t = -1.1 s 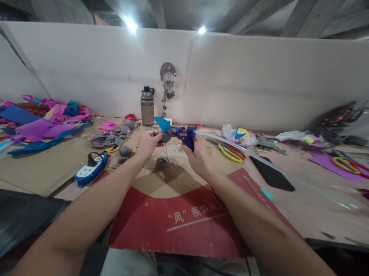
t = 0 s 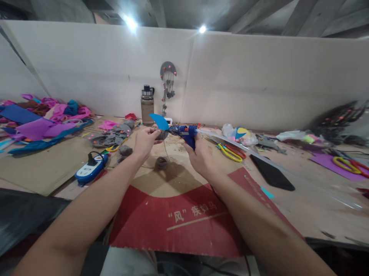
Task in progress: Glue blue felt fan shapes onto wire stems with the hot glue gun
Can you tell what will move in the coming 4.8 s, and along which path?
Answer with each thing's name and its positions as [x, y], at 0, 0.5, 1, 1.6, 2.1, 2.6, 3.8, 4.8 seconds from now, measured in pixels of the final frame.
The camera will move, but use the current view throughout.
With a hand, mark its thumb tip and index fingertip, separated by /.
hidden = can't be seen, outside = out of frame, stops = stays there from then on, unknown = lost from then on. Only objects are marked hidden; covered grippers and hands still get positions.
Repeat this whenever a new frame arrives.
blue felt crescent partly wrapped in gray yarn: [161, 125] [160, 124] [159, 124] [174, 130] [172, 130] [173, 130] [173, 132] [181, 135]
blue hot glue gun: [187, 133] [187, 133] [188, 141] [185, 150] stops
left hand: [162, 130]/[160, 132] [161, 129]/[159, 131] [160, 128]/[156, 131] [169, 136]/[171, 135] [171, 135]/[169, 136] [172, 135]/[170, 137] [169, 136]/[170, 137] [182, 146]/[181, 141]
right hand: [187, 144]/[188, 135] [188, 143]/[188, 133] [188, 147]/[188, 148] [170, 147]/[173, 142] [184, 138]/[184, 143] [184, 138]/[185, 144] [180, 142]/[180, 144] [181, 142]/[181, 144]

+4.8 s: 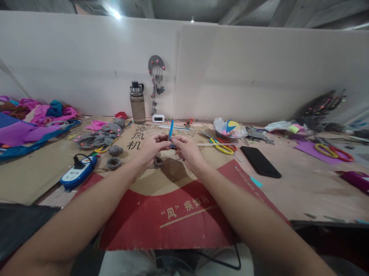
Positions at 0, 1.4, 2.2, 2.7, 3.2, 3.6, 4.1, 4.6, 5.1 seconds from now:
blue felt crescent partly wrapped in gray yarn: [171, 132] [174, 133] [159, 122] [158, 122] [161, 126] stops
blue hot glue gun: [175, 148] hidden [177, 148] [189, 123] [190, 125] [181, 128] [174, 134] stops
left hand: [172, 143]/[172, 139] [167, 138]/[164, 138] [151, 128]/[149, 130] [152, 128]/[150, 129] [155, 132]/[154, 132] [157, 132]/[154, 134] stops
right hand: [171, 139]/[172, 141] [173, 140]/[174, 142] [178, 154]/[183, 149] [189, 137]/[192, 132] [186, 136]/[187, 133] [177, 138]/[177, 138] [172, 143]/[173, 139] stops

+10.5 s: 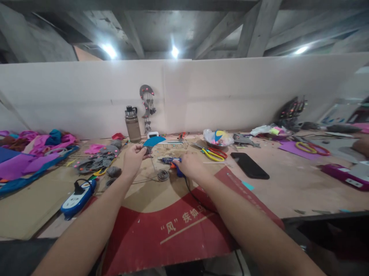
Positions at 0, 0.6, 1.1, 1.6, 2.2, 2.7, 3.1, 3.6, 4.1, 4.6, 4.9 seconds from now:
blue felt crescent partly wrapped in gray yarn: [152, 143] [149, 141] [150, 139] [157, 142] [158, 142] [159, 141] [159, 141] [160, 142] [160, 142] [155, 147] [152, 144]
blue hot glue gun: [175, 163] [177, 162] [163, 167] stops
left hand: [148, 147]/[146, 148] [144, 146]/[141, 146] [143, 145]/[142, 144] [151, 147]/[149, 147] [151, 148]/[151, 149] [152, 147]/[152, 148] [153, 147]/[153, 149] [153, 148]/[147, 148] [152, 147]/[149, 148] [162, 155]/[161, 154] [156, 151]/[155, 151]
right hand: [174, 160]/[183, 161] [170, 153]/[169, 159] [145, 154]/[155, 145] [159, 148]/[160, 149] [163, 146]/[163, 148] [163, 145]/[164, 148] [160, 148]/[163, 150] [160, 150]/[164, 151] [159, 150]/[163, 150] stops

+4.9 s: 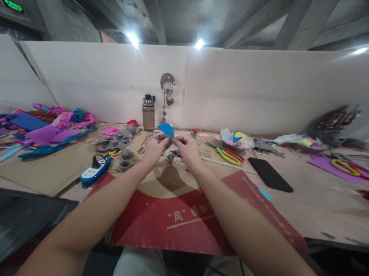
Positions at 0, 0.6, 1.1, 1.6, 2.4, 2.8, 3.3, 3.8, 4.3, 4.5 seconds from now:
blue felt crescent partly wrapped in gray yarn: [167, 131] [167, 133] [168, 130] [168, 129] [160, 129] [142, 123] [131, 119] [145, 123] [160, 128] [161, 128]
blue hot glue gun: [178, 153] [178, 153] [178, 153] [178, 153] [178, 153] [178, 153] [178, 153] [178, 153] [183, 154] [186, 147]
small gray yarn ball: [170, 159] [170, 159] [170, 159] [170, 159] [170, 159] [180, 166] [177, 169] [173, 171] [180, 168] [180, 168]
left hand: [170, 139]/[169, 139] [171, 140]/[170, 141] [170, 136]/[169, 138] [169, 135]/[167, 136] [159, 133]/[157, 135] [144, 127]/[142, 129] [134, 124]/[133, 126] [146, 127]/[144, 128] [159, 132]/[158, 134] [160, 133]/[159, 134]
right hand: [173, 139]/[174, 140] [177, 139]/[177, 141] [176, 139]/[177, 140] [176, 137]/[177, 138] [172, 142]/[179, 138] [173, 146]/[177, 145] [191, 146]/[193, 139] [183, 146]/[185, 151] [184, 162]/[190, 164] [186, 154]/[190, 156]

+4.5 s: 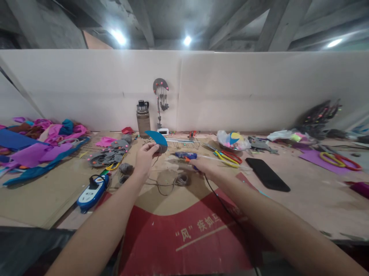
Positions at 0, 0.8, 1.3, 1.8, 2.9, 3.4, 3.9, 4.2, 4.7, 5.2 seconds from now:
blue felt crescent partly wrapped in gray yarn: [159, 140] [165, 146] [166, 147] [166, 146] [167, 147] [162, 144] [160, 143] [162, 142] stops
blue hot glue gun: [187, 156] [188, 151] [186, 154] [186, 155] [186, 155] [187, 155] [190, 152] [191, 159] [196, 160] [196, 160]
left hand: [159, 145]/[158, 146] [165, 151]/[164, 154] [167, 153]/[166, 156] [166, 152]/[165, 155] [167, 153]/[166, 156] [161, 148]/[160, 153] [160, 147]/[158, 149] [161, 147]/[160, 148] [164, 149]/[163, 150] [164, 148]/[163, 150]
right hand: [186, 162]/[190, 164] [188, 163]/[186, 156] [188, 165]/[186, 159] [187, 166]/[186, 161] [187, 166]/[185, 161] [188, 165]/[188, 162] [190, 162]/[189, 160] [196, 160]/[201, 164] [166, 155]/[172, 154] [168, 158]/[171, 158]

